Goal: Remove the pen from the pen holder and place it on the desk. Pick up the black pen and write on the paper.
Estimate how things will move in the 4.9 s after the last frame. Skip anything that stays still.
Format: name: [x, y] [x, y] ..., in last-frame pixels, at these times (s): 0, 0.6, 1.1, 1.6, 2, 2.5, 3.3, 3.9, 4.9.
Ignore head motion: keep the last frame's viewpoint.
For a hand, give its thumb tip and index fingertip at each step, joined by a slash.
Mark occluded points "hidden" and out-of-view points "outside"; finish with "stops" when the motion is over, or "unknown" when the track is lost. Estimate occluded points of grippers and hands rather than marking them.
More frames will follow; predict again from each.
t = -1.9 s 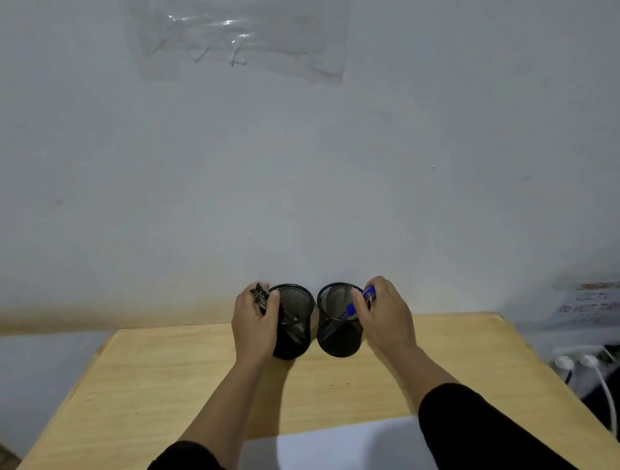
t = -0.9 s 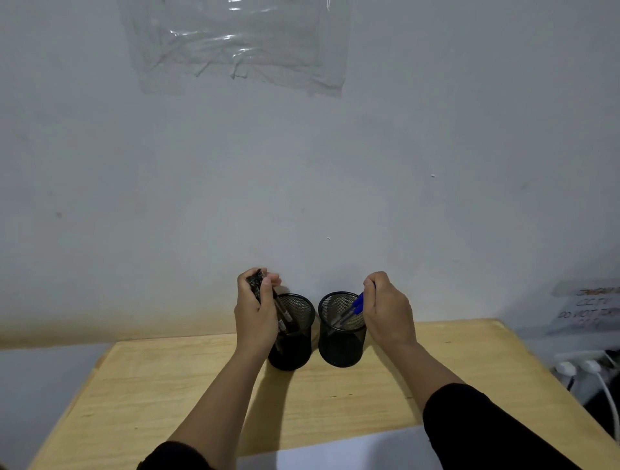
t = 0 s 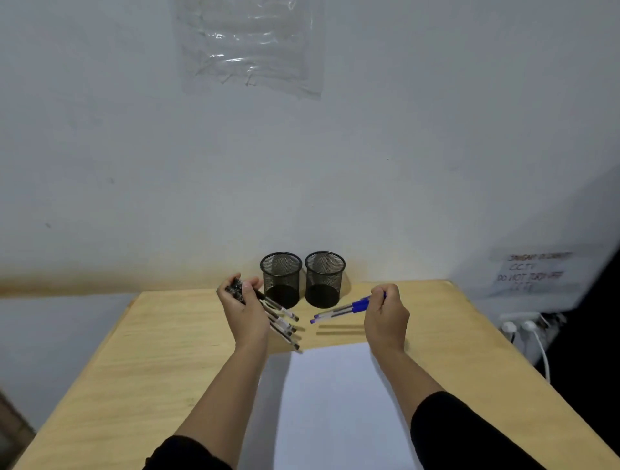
black pen: [266, 300] [266, 319] [274, 314] [268, 315] [265, 306] [287, 316] [346, 323] [337, 331] [302, 343]
black pen: [265, 325] [268, 335] [268, 339] [262, 334] stops
black pen: [267, 314] [266, 330] [265, 335] [264, 329] stops
pair of blue pens: [349, 309] [332, 319] [326, 323] [332, 331] stops
clear pen cap with black clip: hidden hidden hidden hidden hidden [243, 327] [234, 342] [231, 349] [228, 352]
white sheet of paper: [334, 417] [334, 417] [334, 417] [334, 417] [334, 417] [334, 417] [334, 417] [334, 417] [362, 415]
left hand: [245, 284]/[240, 274] [247, 305]/[229, 306] [239, 317]/[240, 311] [251, 321]/[248, 316] [239, 307]/[246, 304] [251, 325]/[256, 322] [246, 338]/[247, 333] [235, 347]/[234, 339] [265, 388]/[254, 370]
right hand: [382, 288]/[372, 292] [360, 301]/[359, 311] [327, 311]/[328, 307] [269, 315]/[268, 301] [262, 307]/[265, 303] [280, 313]/[277, 314] [327, 316]/[323, 321] [320, 324]/[311, 324] [277, 347]/[273, 354]

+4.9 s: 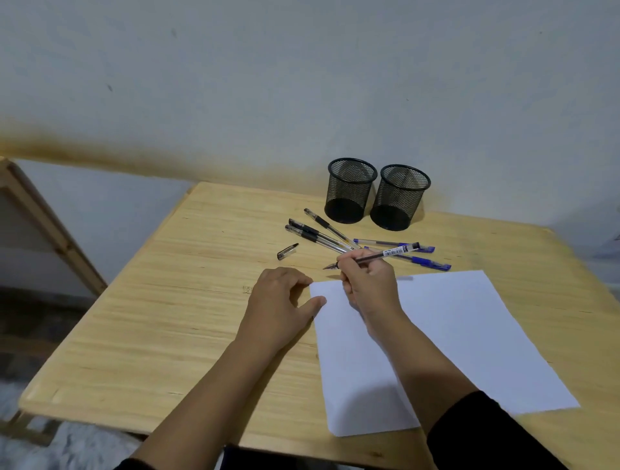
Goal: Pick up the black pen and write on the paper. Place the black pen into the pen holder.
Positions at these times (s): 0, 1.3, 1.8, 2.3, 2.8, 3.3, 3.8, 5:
black pen: [371, 257] [354, 264] [357, 263] [358, 264] [361, 262] [362, 262] [392, 266] [386, 256]
clear pen cap with black clip: [287, 251] [287, 251] [287, 251] [287, 251] [287, 251] [287, 251] [288, 251] [339, 258]
left hand: [323, 294]/[311, 275] [324, 291]/[313, 272] [323, 292]/[312, 272] [324, 293]/[313, 272] [323, 293]/[313, 274] [323, 293]/[312, 273] [292, 257]/[285, 241] [338, 257]/[348, 251]
right hand: [341, 256]/[336, 262] [329, 269]/[326, 275] [332, 268]/[330, 275] [332, 268]/[330, 272] [335, 267]/[334, 272] [337, 265]/[335, 272] [361, 256]/[356, 261] [367, 248]/[366, 254]

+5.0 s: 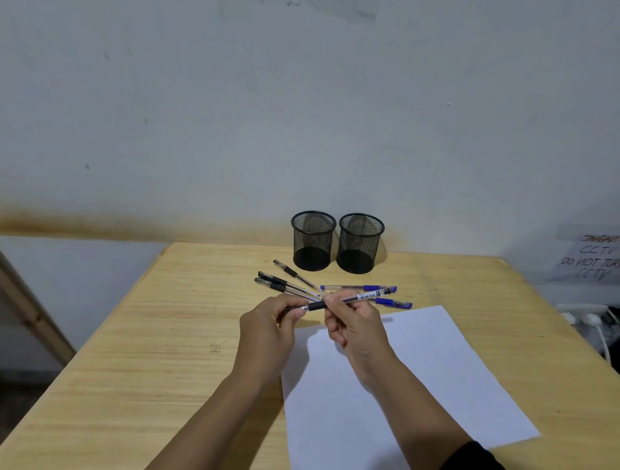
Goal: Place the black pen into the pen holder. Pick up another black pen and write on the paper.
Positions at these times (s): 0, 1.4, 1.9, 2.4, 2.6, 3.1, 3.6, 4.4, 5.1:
black pen: [341, 301] [326, 183] [310, 222] [307, 230] stops
black pen: [286, 290] [286, 290] [286, 290] [286, 290] [286, 290] [289, 284] [333, 273] [388, 296] [358, 322]
clear pen cap with black clip: [297, 308] [331, 156] [303, 200] [300, 206] stops
clear pen cap with black clip: hidden hidden hidden hidden hidden [265, 283] [295, 281] [268, 314] [262, 314]
left hand: [298, 306]/[307, 299] [320, 230]/[291, 209] [319, 231]/[293, 209] [287, 250]/[286, 242] [279, 278]/[282, 272] [277, 284]/[278, 279] [308, 281]/[313, 275] [273, 313]/[278, 307] [294, 348]/[286, 328]
right hand: [324, 296]/[323, 301] [322, 188]/[325, 190] [308, 219]/[310, 218] [305, 250]/[303, 252] [297, 283]/[296, 281] [298, 281]/[297, 282] [327, 266]/[327, 275] [377, 286]/[364, 288] [335, 317]/[328, 319]

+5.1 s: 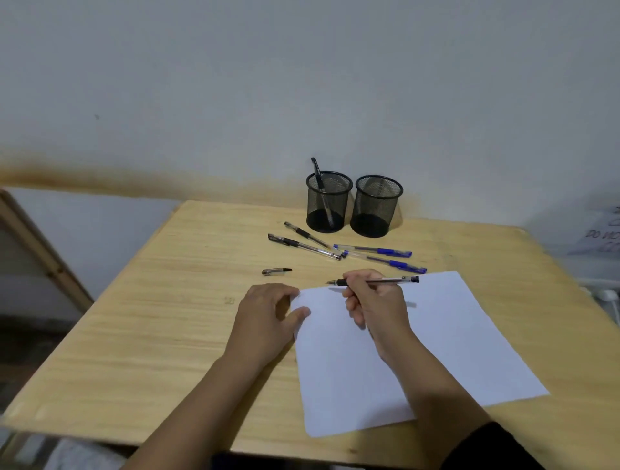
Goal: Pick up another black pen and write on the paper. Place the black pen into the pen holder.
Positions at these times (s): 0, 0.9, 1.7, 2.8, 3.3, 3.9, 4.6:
black pen: [373, 281] [346, 279] [350, 276] [358, 276] [370, 264] [356, 241] [327, 250]
clear pen cap with black clip: [276, 271] [276, 271] [276, 271] [276, 271] [274, 270] [296, 248] [281, 248]
left hand: [307, 304]/[299, 286] [305, 302]/[297, 283] [306, 300]/[296, 283] [306, 301]/[297, 283] [277, 274]/[271, 258] [299, 250]/[306, 245] [281, 245]/[292, 241]
right hand: [349, 276]/[342, 278] [324, 277]/[318, 283] [329, 275]/[325, 283] [335, 272]/[333, 279] [348, 256]/[341, 258] [337, 239]/[336, 243] [329, 247]/[321, 246]

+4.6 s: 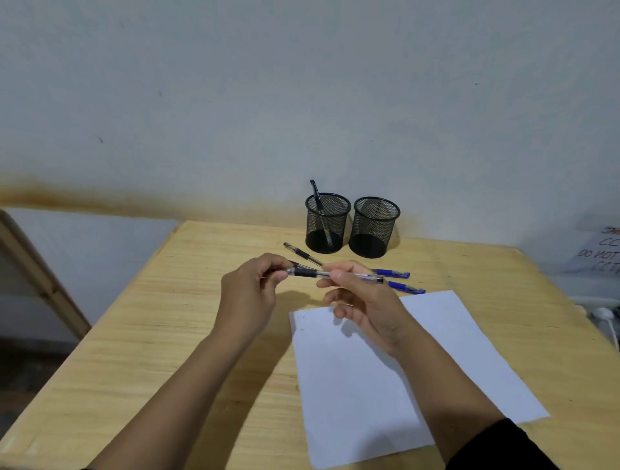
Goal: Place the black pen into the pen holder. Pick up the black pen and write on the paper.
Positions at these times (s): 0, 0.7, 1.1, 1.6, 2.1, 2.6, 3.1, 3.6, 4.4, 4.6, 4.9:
black pen: [327, 274] [331, 240] [440, 267] outside outside outside hidden hidden hidden hidden hidden
black pen: [306, 266] [306, 266] [306, 266] [306, 266] [306, 266] [306, 266] [306, 266] [306, 266] [306, 266] [306, 266] [294, 262]
clear pen cap with black clip: [282, 272] [383, 244] [441, 228] outside outside hidden hidden hidden hidden hidden hidden
left hand: [282, 269]/[292, 265] [317, 242]/[310, 210] [381, 240]/[360, 207] outside/[598, 266] outside outside outside [552, 260]/[514, 252] [271, 222]/[258, 220] [270, 245]/[263, 243] [275, 261]/[279, 257]
right hand: [330, 271]/[322, 271] [339, 255]/[335, 246] [433, 248]/[437, 242] outside outside outside outside outside [319, 225]/[329, 217] [301, 241]/[307, 237] [295, 259]/[299, 256]

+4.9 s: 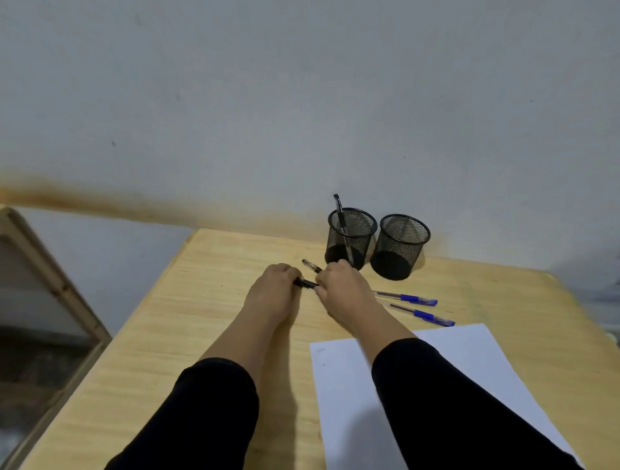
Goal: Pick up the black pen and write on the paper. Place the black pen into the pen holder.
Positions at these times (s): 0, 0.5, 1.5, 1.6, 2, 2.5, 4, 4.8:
black pen: [315, 286] [323, 277] [404, 312] [402, 320] [378, 322] [372, 327] [380, 322] [391, 321]
clear pen cap with black clip: hidden [291, 274] [304, 329] [304, 333] [304, 333] [304, 333] [304, 333] [316, 325]
left hand: [294, 282]/[298, 277] [285, 276]/[294, 272] [292, 319]/[304, 307] [301, 323]/[308, 311] [317, 350]/[319, 342] [316, 350]/[319, 343] [316, 350]/[319, 343] [304, 317]/[309, 313]
right hand: [316, 281]/[319, 276] [321, 278]/[327, 278] [366, 305]/[364, 310] [367, 318]/[363, 322] [350, 330]/[343, 339] [345, 333]/[343, 339] [350, 330]/[350, 336] [369, 312]/[362, 320]

